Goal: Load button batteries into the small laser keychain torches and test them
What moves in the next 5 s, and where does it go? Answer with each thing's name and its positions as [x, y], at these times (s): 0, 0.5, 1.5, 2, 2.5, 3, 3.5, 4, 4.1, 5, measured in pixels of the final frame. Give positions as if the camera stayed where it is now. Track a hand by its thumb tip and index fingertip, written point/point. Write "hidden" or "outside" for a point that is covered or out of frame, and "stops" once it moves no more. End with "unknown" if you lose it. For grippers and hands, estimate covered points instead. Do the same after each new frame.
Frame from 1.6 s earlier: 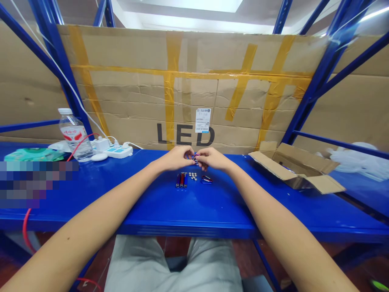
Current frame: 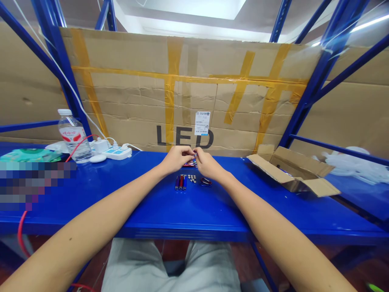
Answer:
small red carabiner clip: [195, 152] [210, 171] [209, 176] [208, 176] stops
left hand: [194, 158]/[194, 158] [183, 156]/[184, 156] [173, 170]/[174, 171] [173, 171]/[174, 171] [175, 173]/[174, 173] [177, 174]/[176, 175] [178, 174]/[178, 176] [182, 167]/[183, 169] [187, 171]/[189, 171] [190, 178]/[192, 179]
right hand: [195, 156]/[191, 155] [212, 177]/[211, 175] [211, 176]/[208, 176] [209, 177]/[208, 177] [207, 175]/[208, 174] [206, 176]/[207, 175] [206, 176]/[207, 175] [206, 173]/[205, 173] [203, 176]/[202, 176] [198, 182]/[197, 180]

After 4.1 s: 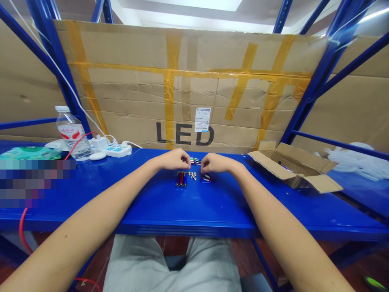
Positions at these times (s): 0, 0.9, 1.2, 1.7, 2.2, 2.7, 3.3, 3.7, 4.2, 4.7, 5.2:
left hand: [187, 168]/[189, 169] [190, 175]/[193, 176] [190, 173]/[192, 173] [191, 174]/[189, 172] [189, 172]/[187, 170] [189, 173]/[188, 171] [185, 155]/[185, 156] [189, 161]/[190, 162] [192, 164]/[188, 164] [190, 156]/[193, 157] [189, 162]/[192, 164]
right hand: [204, 173]/[203, 173] [199, 179]/[198, 177] [200, 177]/[198, 177] [202, 176]/[198, 178] [200, 177]/[198, 177] [199, 177]/[197, 177] [203, 167]/[201, 168] [203, 160]/[200, 161] [198, 163]/[197, 164] [198, 158]/[194, 154] [196, 166]/[192, 164]

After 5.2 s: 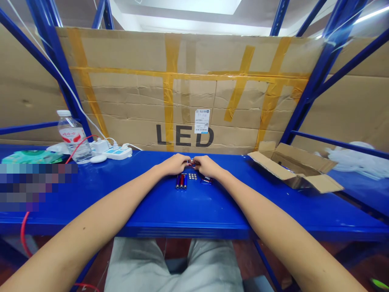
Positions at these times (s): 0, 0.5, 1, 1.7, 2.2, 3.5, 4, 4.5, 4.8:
left hand: [189, 163]/[192, 165] [188, 162]/[191, 164] [188, 159]/[190, 164] [190, 158]/[188, 159] [192, 155]/[191, 159] [189, 170]/[191, 172] stops
right hand: [196, 167]/[192, 165] [198, 164]/[191, 164] [198, 160]/[191, 160] [198, 156]/[194, 158] [198, 155]/[194, 156] [203, 165]/[200, 164] [203, 166]/[198, 168] [198, 170]/[196, 170] [196, 170]/[194, 170]

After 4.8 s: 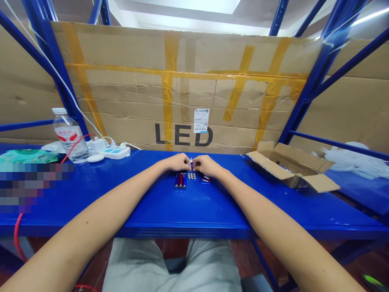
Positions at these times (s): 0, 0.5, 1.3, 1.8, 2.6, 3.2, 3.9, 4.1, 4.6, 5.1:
red laser torch body: hidden hidden hidden hidden [161, 173] [161, 172] [165, 175] [170, 178] [173, 180] [173, 181]
left hand: [190, 170]/[188, 171] [191, 170]/[189, 171] [191, 172]/[189, 171] [192, 171]/[190, 170] [168, 173]/[168, 171] [162, 169]/[167, 168] [168, 172]/[168, 171] [172, 175]/[172, 173] [177, 180]/[174, 175] [178, 169]/[174, 167]
right hand: [195, 170]/[193, 170] [196, 166]/[194, 167] [195, 170]/[193, 171] [194, 169]/[193, 171] [201, 163]/[197, 166] [199, 164]/[197, 167] [199, 164]/[197, 167] [198, 164]/[197, 168] stops

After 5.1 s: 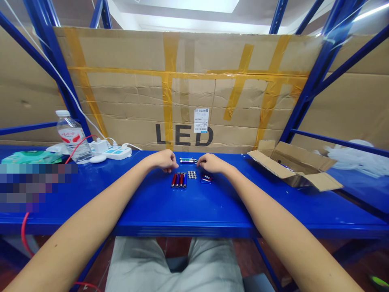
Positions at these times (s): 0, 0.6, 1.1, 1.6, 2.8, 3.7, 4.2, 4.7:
small red carabiner clip: [199, 163] [194, 160] [193, 156] [191, 154] [192, 154] [213, 172] stops
left hand: [178, 169]/[175, 167] [195, 162]/[192, 158] [192, 156]/[190, 157] [190, 156]/[190, 156] [191, 156]/[191, 158] [182, 162]/[182, 160] [170, 166]/[174, 165] [171, 166]/[174, 166]
right hand: [202, 165]/[197, 168] [192, 165]/[190, 158] [193, 161]/[189, 159] [192, 162]/[185, 156] [192, 157]/[189, 156] [214, 172]/[214, 176] [214, 171]/[210, 171] [213, 171]/[209, 172]

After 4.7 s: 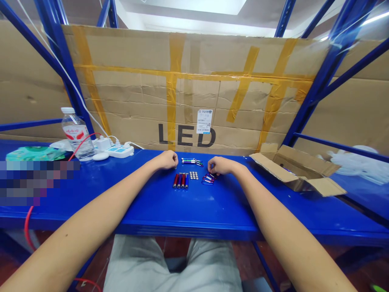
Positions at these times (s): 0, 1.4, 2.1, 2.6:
left hand: [173, 166]/[176, 166] [179, 162]/[181, 163] [188, 165]/[193, 166] [193, 161]/[195, 161]
right hand: [214, 172]/[210, 173] [211, 167]/[208, 168] [201, 164]/[198, 164] [199, 163]/[200, 164]

